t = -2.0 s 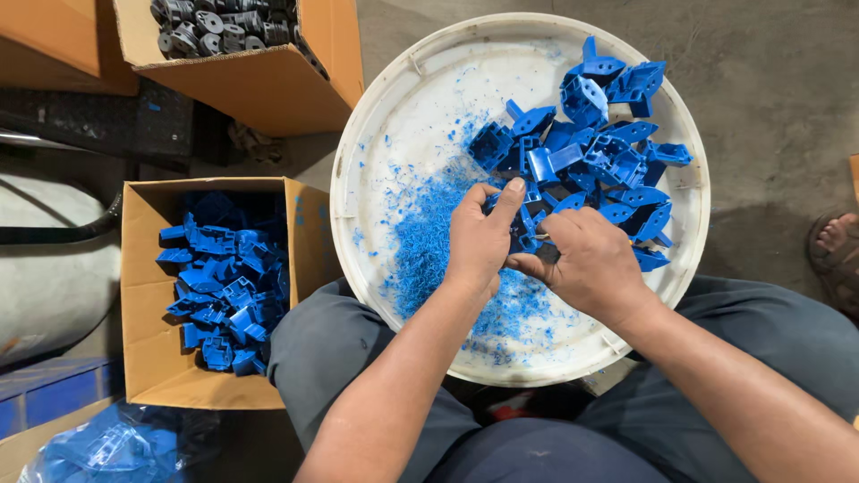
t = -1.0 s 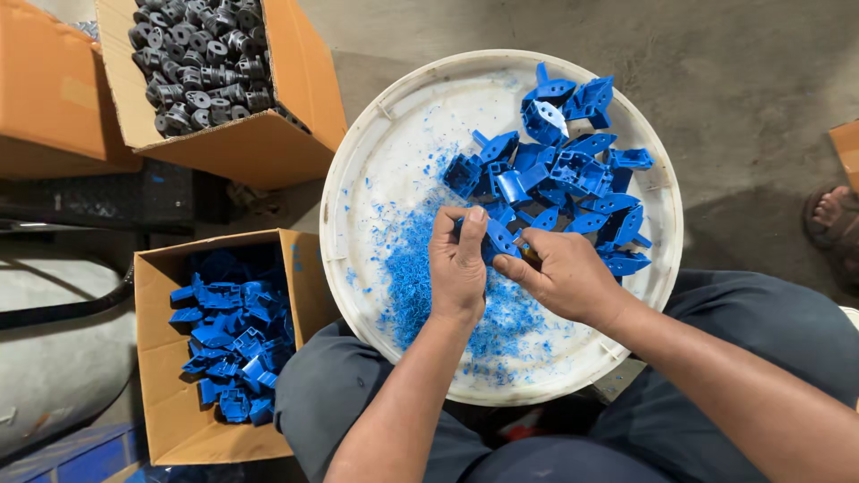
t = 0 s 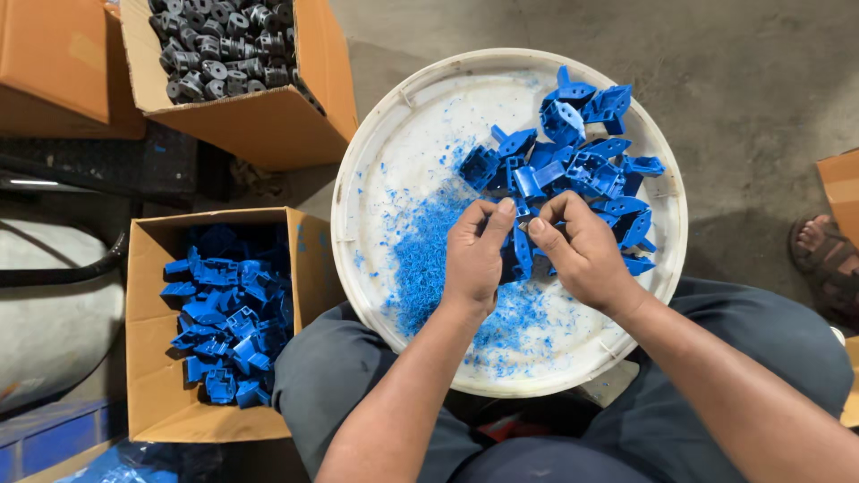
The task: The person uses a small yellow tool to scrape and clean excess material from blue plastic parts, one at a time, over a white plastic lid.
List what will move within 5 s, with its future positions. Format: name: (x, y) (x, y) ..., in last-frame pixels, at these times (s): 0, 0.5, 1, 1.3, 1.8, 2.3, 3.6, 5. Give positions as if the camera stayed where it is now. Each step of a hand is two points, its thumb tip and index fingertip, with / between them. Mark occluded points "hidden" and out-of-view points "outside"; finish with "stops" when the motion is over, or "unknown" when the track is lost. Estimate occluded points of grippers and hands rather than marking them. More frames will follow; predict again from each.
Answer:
blue plastic part: (518, 251) (517, 245) (515, 230) (514, 230) (516, 245) (513, 239) (484, 241) (515, 253)
small yellow scraping tool: (532, 256) (540, 246) (548, 235) (552, 231) (541, 253) (547, 256) hidden hidden
left hand: (508, 208)/(511, 223) (506, 199)/(509, 215) (497, 195)/(499, 199) (489, 190)/(496, 196) (504, 194)/(506, 212) (494, 197)/(495, 200) (472, 208)/(470, 210) (507, 209)/(506, 212)
right hand: (535, 225)/(543, 228) (533, 255)/(540, 255) (517, 261)/(534, 223) (518, 264)/(538, 227) (511, 280)/(552, 261) (513, 274)/(553, 269) (508, 251)/(521, 252) (505, 292)/(535, 253)

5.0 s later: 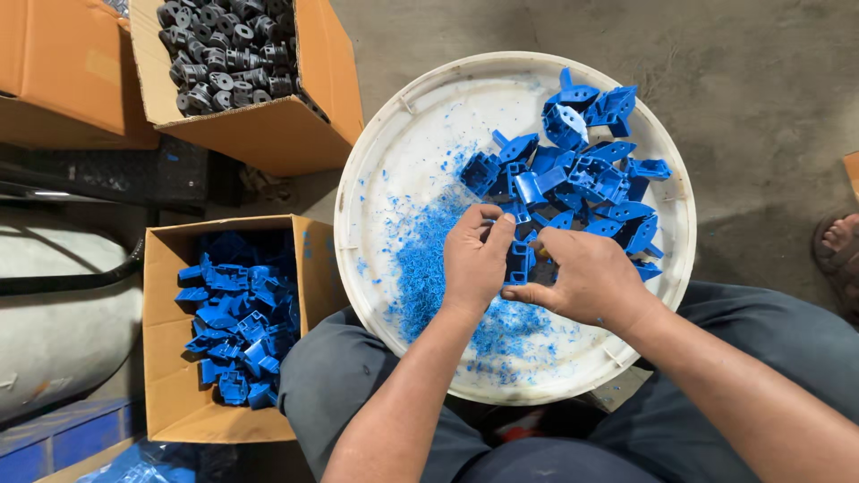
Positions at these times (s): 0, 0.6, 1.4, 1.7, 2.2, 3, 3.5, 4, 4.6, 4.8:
left hand: (510, 216)/(509, 219) (508, 216)/(508, 219) (510, 218)/(507, 218) (511, 217)/(507, 218) (491, 209)/(493, 206) (495, 215)/(512, 229) (491, 218)/(511, 226) (493, 217)/(515, 226) (495, 217)/(510, 232) (497, 218)/(511, 238)
right hand: (507, 301)/(539, 260) (506, 295)/(552, 277) (506, 293)/(546, 264) (506, 294)/(553, 283) (521, 264)/(540, 262) (510, 275)/(543, 256) (505, 276)/(539, 253) (504, 275)/(540, 245) (505, 276)/(541, 256) (506, 277)/(543, 261)

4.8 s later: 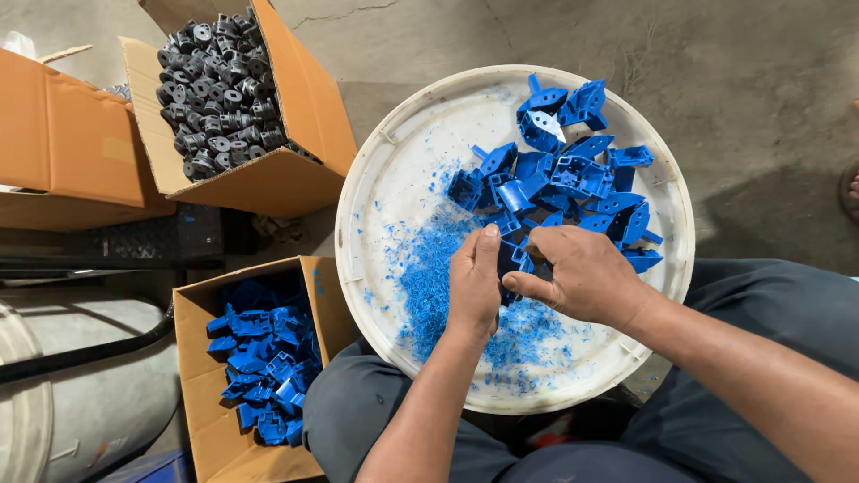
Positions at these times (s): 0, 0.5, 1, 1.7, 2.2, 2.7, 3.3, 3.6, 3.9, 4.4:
left hand: (490, 230)/(507, 247) (490, 227)/(498, 256) (485, 231)/(497, 255) (488, 233)/(497, 258) (500, 227)/(497, 238) (504, 249)/(498, 236) (506, 251)/(499, 237) (506, 251)/(499, 239) (505, 243)/(500, 237) (495, 221)/(506, 241)
right hand: (506, 286)/(542, 264) (508, 280)/(548, 277) (512, 282)/(539, 253) (513, 283)/(551, 270) (511, 277)/(544, 265) (508, 279)/(544, 261) (510, 276)/(552, 269) (510, 275)/(549, 274) (512, 271)/(551, 277) (512, 302)/(537, 244)

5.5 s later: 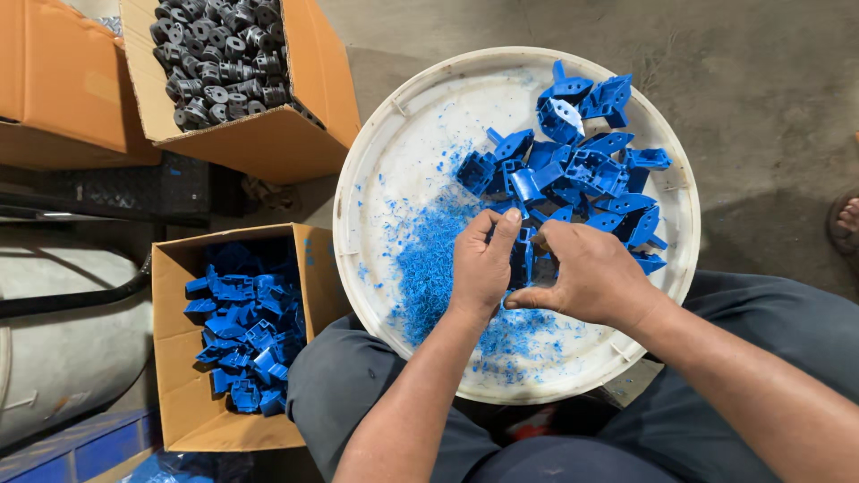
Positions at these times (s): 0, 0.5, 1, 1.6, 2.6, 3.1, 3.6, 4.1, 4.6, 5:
blue plastic part: (522, 256) (520, 253) (523, 252) (523, 251) (504, 244) (502, 232) (506, 230) (509, 233) (507, 232) (512, 238)
small yellow scraping tool: hidden hidden hidden hidden (540, 273) (554, 240) stops
left hand: (513, 215)/(516, 239) (512, 213)/(516, 237) (512, 213)/(516, 234) (509, 211)/(515, 232) (477, 200)/(491, 221) (452, 203)/(491, 198) (440, 205)/(490, 195) (482, 197)/(500, 213) (478, 208)/(497, 215) (479, 206)/(497, 224)
right hand: (511, 309)/(542, 252) (506, 300)/(549, 268) (508, 297)/(551, 268) (505, 297)/(552, 260) (507, 293)/(547, 288) (530, 252)/(527, 229) (533, 259)/(522, 226) (527, 270)/(527, 229) (520, 260)/(529, 226) (513, 269)/(535, 232)

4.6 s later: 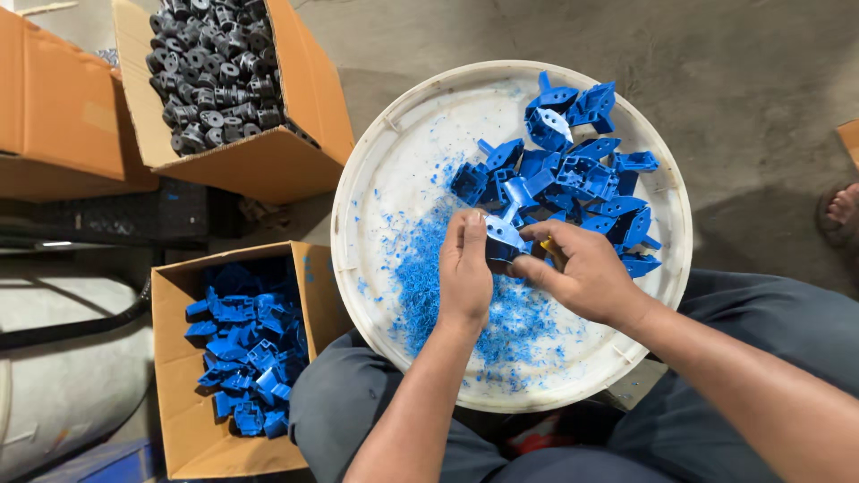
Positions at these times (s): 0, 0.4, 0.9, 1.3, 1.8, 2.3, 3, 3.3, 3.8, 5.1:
blue plastic part: (503, 240) (509, 245) (510, 251) (510, 251) (512, 251) (515, 252) (509, 248) (531, 236) (530, 236) (503, 246)
small yellow scraping tool: (548, 246) (546, 250) (538, 253) (537, 253) (539, 253) (541, 261) (542, 268) (556, 253) (584, 227) (547, 257)
left hand: (473, 218)/(492, 224) (474, 216)/(492, 233) (484, 215)/(495, 237) (486, 215)/(496, 239) (486, 213)/(498, 238) (498, 217)/(499, 247) (494, 213)/(490, 235) (531, 214)/(529, 226) (514, 197)/(519, 209) (490, 209)/(490, 225)
right hand: (517, 267)/(524, 233) (511, 276)/(530, 239) (508, 288)/(536, 255) (508, 289)/(537, 252) (511, 288)/(540, 255) (514, 287)/(544, 263) (519, 280)/(517, 257) (540, 271)/(544, 266) (557, 245)/(579, 238) (514, 278)/(535, 252)

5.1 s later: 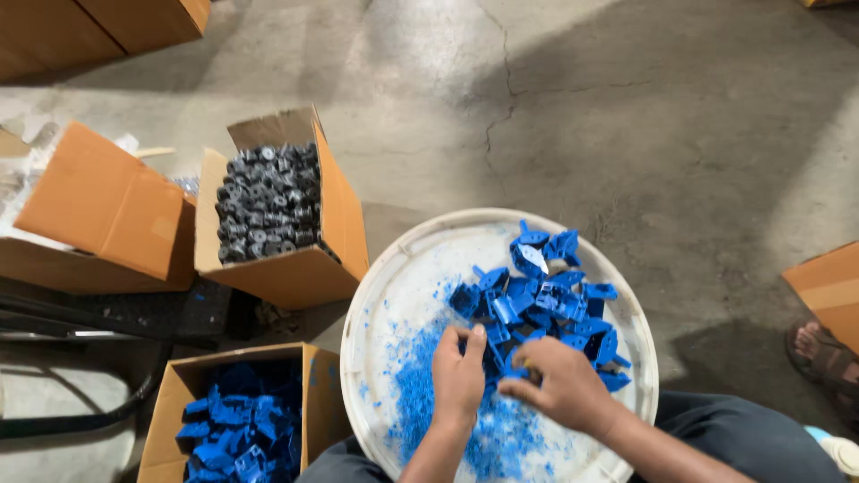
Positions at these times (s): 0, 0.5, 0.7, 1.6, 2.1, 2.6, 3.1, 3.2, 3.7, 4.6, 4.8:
small yellow scraping tool: (529, 372) (539, 350) (533, 379) (522, 397) (521, 404) (507, 378) (506, 379) (507, 381) (504, 385) (513, 382) (507, 387)
left hand: (480, 325)/(480, 340) (487, 331)/(498, 342) (460, 330)/(472, 344) (469, 345)/(466, 358) (463, 343)/(463, 359) (463, 339)/(463, 361) (465, 342)/(465, 365) (462, 340)/(462, 365) (463, 342)/(463, 363) (462, 343)/(461, 359) (464, 341)/(464, 353)
right hand: (500, 390)/(519, 366) (523, 358)/(521, 357) (520, 378)/(509, 356) (499, 385)/(499, 402) (506, 396)/(499, 406) (507, 392)/(503, 377) (511, 396)/(508, 382) (512, 395)/(517, 389) (508, 401)/(508, 385) (516, 396)/(532, 399) (514, 400)/(521, 394)

